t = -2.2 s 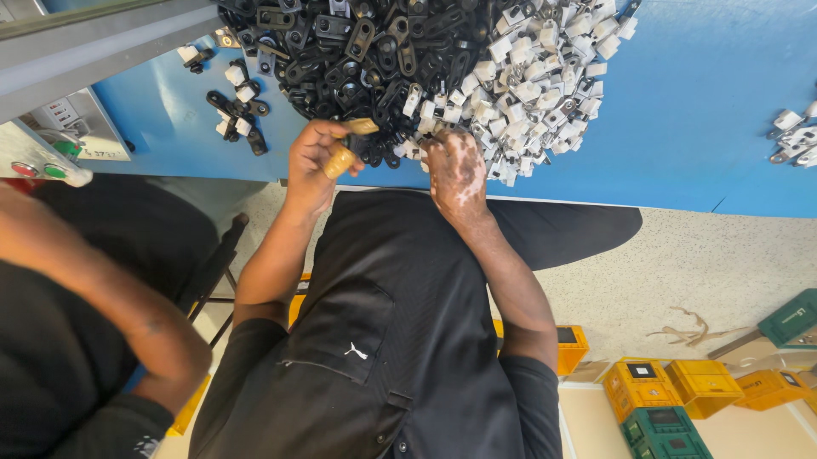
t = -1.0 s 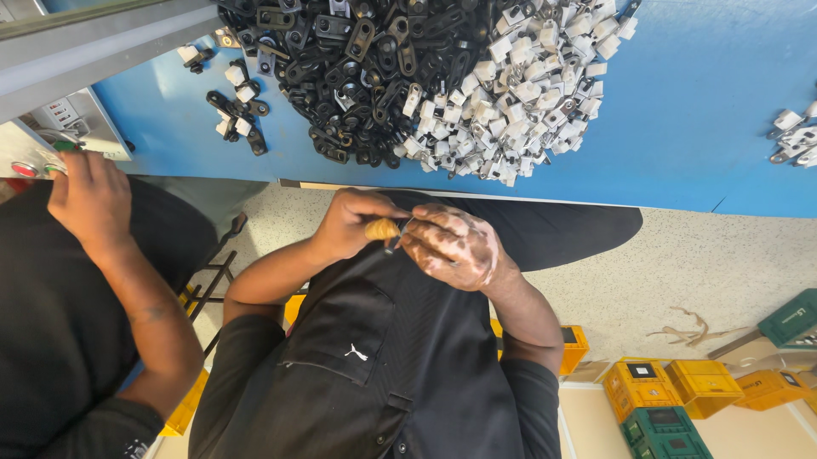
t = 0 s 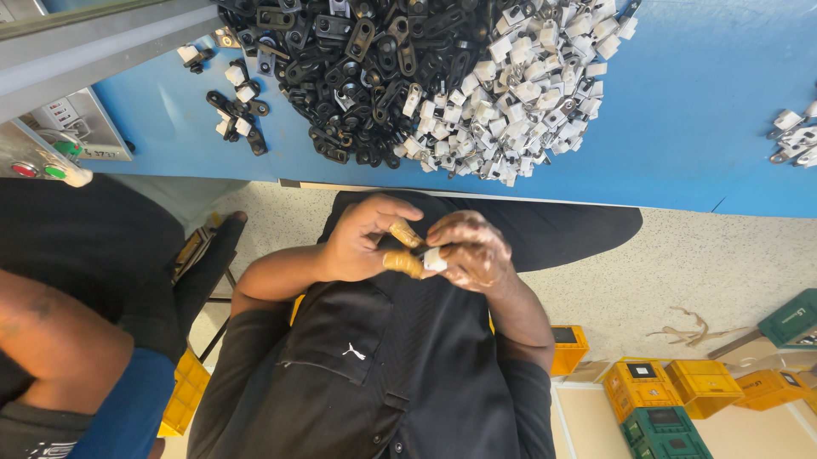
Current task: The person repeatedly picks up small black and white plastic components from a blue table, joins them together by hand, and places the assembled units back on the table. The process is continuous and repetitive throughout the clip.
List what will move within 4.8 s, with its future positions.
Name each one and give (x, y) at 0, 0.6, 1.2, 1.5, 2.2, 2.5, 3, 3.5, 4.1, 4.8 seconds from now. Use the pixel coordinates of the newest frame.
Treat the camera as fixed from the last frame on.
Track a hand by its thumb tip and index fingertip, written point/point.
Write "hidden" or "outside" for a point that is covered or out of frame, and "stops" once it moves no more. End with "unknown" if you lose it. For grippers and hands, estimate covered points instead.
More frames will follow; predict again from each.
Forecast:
black plastic link 1: (420, 250) (409, 260) (401, 244) (410, 258) (315, 160) hidden hidden hidden hidden hidden
white plastic clip 1: (434, 260) (421, 260) (407, 259) (405, 275) (329, 167) hidden hidden hidden hidden hidden
black plastic link 2: hidden hidden hidden hidden hidden hidden (366, 148) (401, 208) (396, 256) (402, 270)
white plastic clip 2: hidden hidden hidden hidden hidden hidden (437, 235) (458, 239) hidden hidden
left hand: (411, 271)/(409, 227) (395, 283)/(390, 251) (400, 255)/(390, 235) (402, 273)/(402, 241) (319, 172)/(304, 165) (270, 133)/(248, 121) (351, 160)/(345, 143) (381, 205)/(400, 187) (402, 242)/(411, 245) (408, 260)/(422, 251)
right hand: (422, 270)/(444, 258) (404, 261)/(432, 263) (395, 257)/(417, 250) (398, 264)/(417, 271) (401, 206)/(413, 178) (419, 166)/(422, 141) (425, 247)/(436, 229) (448, 247)/(459, 237) (414, 262)/(421, 264) (426, 274)/(419, 273)

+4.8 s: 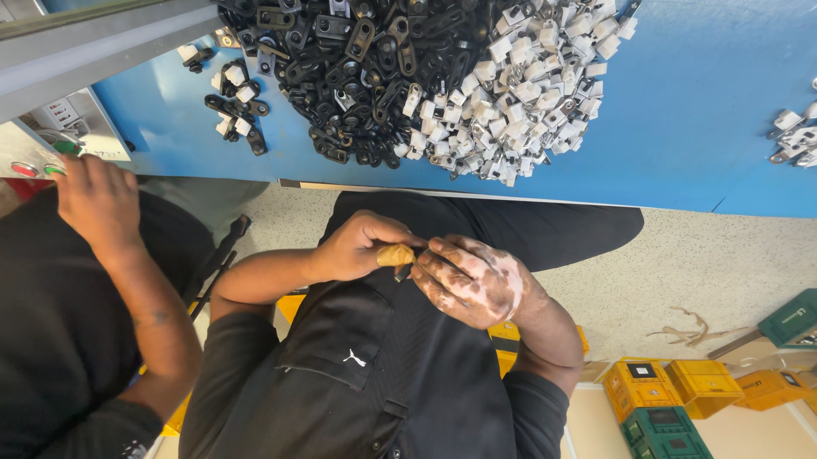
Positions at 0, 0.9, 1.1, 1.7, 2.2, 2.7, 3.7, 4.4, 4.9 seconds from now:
black plastic link 2: (402, 270) (430, 265) (431, 253) (421, 272) (403, 257) (389, 271) (234, 119) (183, 101) (183, 101)
white plastic clip 2: hidden (435, 279) (440, 265) (436, 298) (413, 283) (398, 289) (248, 124) (189, 113) (189, 113)
black plastic link 3: hidden hidden hidden hidden hidden hidden hidden (376, 171) (396, 238)
left hand: (408, 260)/(422, 251) (414, 280)/(426, 236) (426, 268)/(429, 239) (407, 287)/(413, 260) (396, 267)/(386, 246) (392, 274)/(378, 259) (237, 125)/(219, 121) (366, 178)/(366, 159) (389, 231)/(411, 223)
right hand: (425, 274)/(419, 274) (424, 282)/(450, 279) (416, 288)/(449, 266) (406, 307)/(418, 281) (402, 275)/(429, 283) (388, 276)/(406, 279) (427, 187)/(439, 168) (430, 279)/(412, 259) (410, 251)/(426, 235)

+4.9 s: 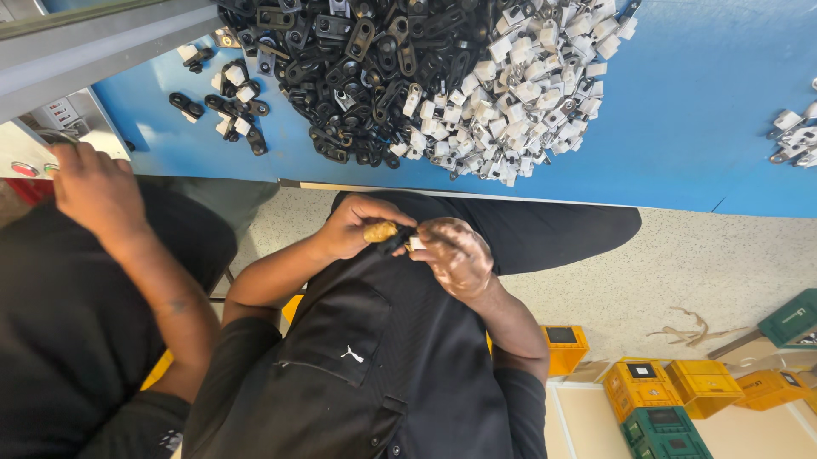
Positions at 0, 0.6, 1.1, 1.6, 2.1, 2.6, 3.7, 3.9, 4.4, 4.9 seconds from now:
black plastic link 3: (396, 240) (402, 259) (410, 250) (415, 240) (409, 263) (404, 257) (402, 244) (281, 142) hidden hidden
white plastic clip 3: (416, 244) (418, 252) (420, 260) (422, 249) (421, 273) hidden (391, 262) (300, 151) hidden hidden
left hand: (389, 233)/(410, 224) (401, 252)/(419, 244) (400, 262)/(409, 239) (403, 241)/(407, 216) (398, 274)/(406, 242) (392, 271)/(380, 255) (378, 250)/(379, 222) (291, 156)/(272, 155) (368, 168)/(379, 158) (391, 242)/(392, 223)
right hand: (410, 252)/(425, 236) (421, 275)/(422, 274) (415, 256)/(432, 255) (421, 244)/(437, 249) (421, 265)/(447, 281) (412, 260)/(414, 262) (392, 251)/(399, 249) (430, 191)/(437, 176) (444, 172)/(440, 159) (419, 270)/(415, 255)

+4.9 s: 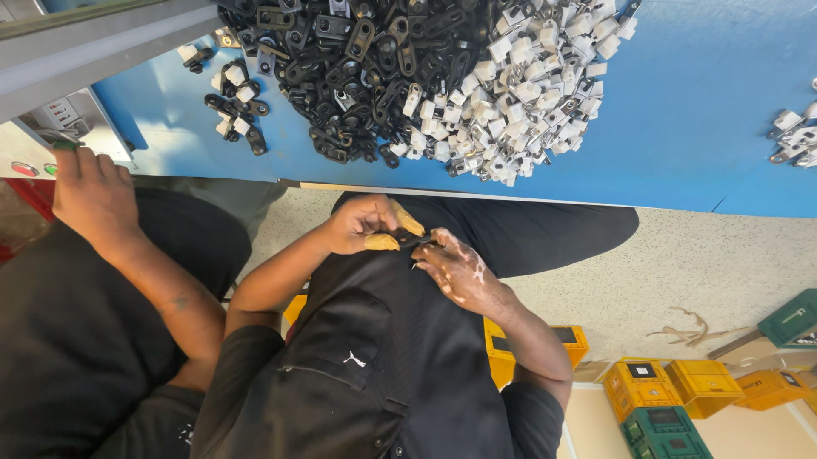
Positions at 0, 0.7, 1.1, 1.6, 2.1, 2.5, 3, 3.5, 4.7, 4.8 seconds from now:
black plastic link 4: (412, 238) (422, 258) (410, 228) (399, 239) (369, 273) (365, 268) (368, 259) (364, 262) (351, 272) (348, 267)
white plastic clip 4: (419, 264) (434, 257) (441, 263) (426, 264) (398, 268) (372, 272) (378, 267) (385, 275) (351, 288) (352, 283)
left hand: (391, 242)/(392, 224) (404, 242)/(399, 206) (396, 216)/(407, 211) (386, 233)/(405, 216) (378, 257)/(384, 253) (360, 267)/(357, 264) (358, 267)/(353, 247) (337, 285)/(341, 250) (332, 286)/(331, 252) (341, 284)/(332, 257)
right hand: (419, 271)/(415, 256) (421, 258)/(428, 246) (434, 264)/(437, 254) (428, 272)/(427, 261) (392, 284)/(389, 276) (380, 269)/(389, 262) (378, 263)/(383, 246) (366, 276)/(388, 263) (345, 283)/(366, 279) (348, 276)/(370, 278)

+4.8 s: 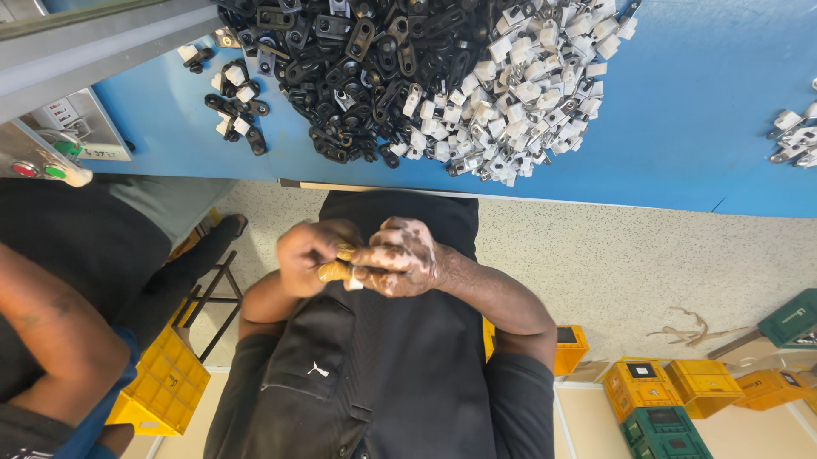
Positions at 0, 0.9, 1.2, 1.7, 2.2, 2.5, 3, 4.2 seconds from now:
black plastic link 4: (350, 264) (200, 118) stops
white plastic clip 4: (354, 280) (194, 112) stops
black plastic link 5: hidden hidden hidden (371, 164) (370, 217) (366, 233) (362, 245) (385, 256)
white plastic clip 5: hidden hidden hidden (418, 250) (386, 222) (378, 230) hidden (411, 268)
left hand: (342, 282)/(334, 255) (335, 160)/(331, 155) (380, 160)/(391, 149) (367, 175)/(362, 164) (355, 221)/(363, 209) (351, 225)/(369, 211) (361, 239)/(375, 219) (368, 272)/(366, 246)
right hand: (350, 274)/(372, 276) (460, 180)/(453, 163) (458, 174)/(446, 169) (436, 255)/(407, 242) (391, 220)/(394, 216) (382, 227)/(390, 227) (381, 252)/(378, 247) (391, 275)/(404, 259)

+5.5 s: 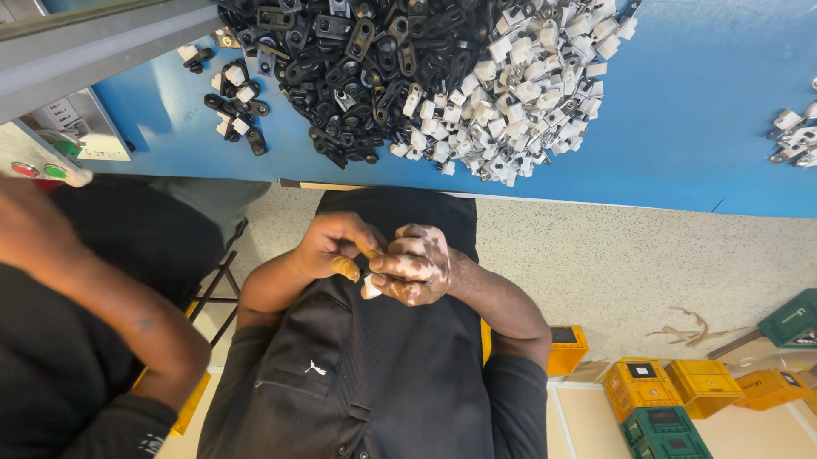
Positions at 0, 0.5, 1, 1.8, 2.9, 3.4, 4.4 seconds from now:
black plastic link 5: (375, 269) (380, 261) (256, 129) (169, 63) stops
white plastic clip 5: (370, 288) (384, 273) (271, 135) (161, 68) stops
black plastic link 6: hidden hidden hidden (346, 179) (352, 259) (355, 258) (427, 247)
white plastic clip 6: hidden hidden hidden (430, 189) hidden (363, 263) (439, 251)
left hand: (349, 274)/(366, 246) (357, 270)/(357, 262) (262, 140)/(252, 132) (338, 183)/(329, 170) (353, 241)/(364, 241) (362, 254)/(354, 246) (419, 270)/(413, 240)
right hand: (366, 277)/(384, 281) (379, 262)/(397, 267) (446, 177)/(433, 162) (423, 182)/(418, 179) (373, 270)/(366, 263) (374, 256)/(374, 253) (429, 265)/(440, 248)

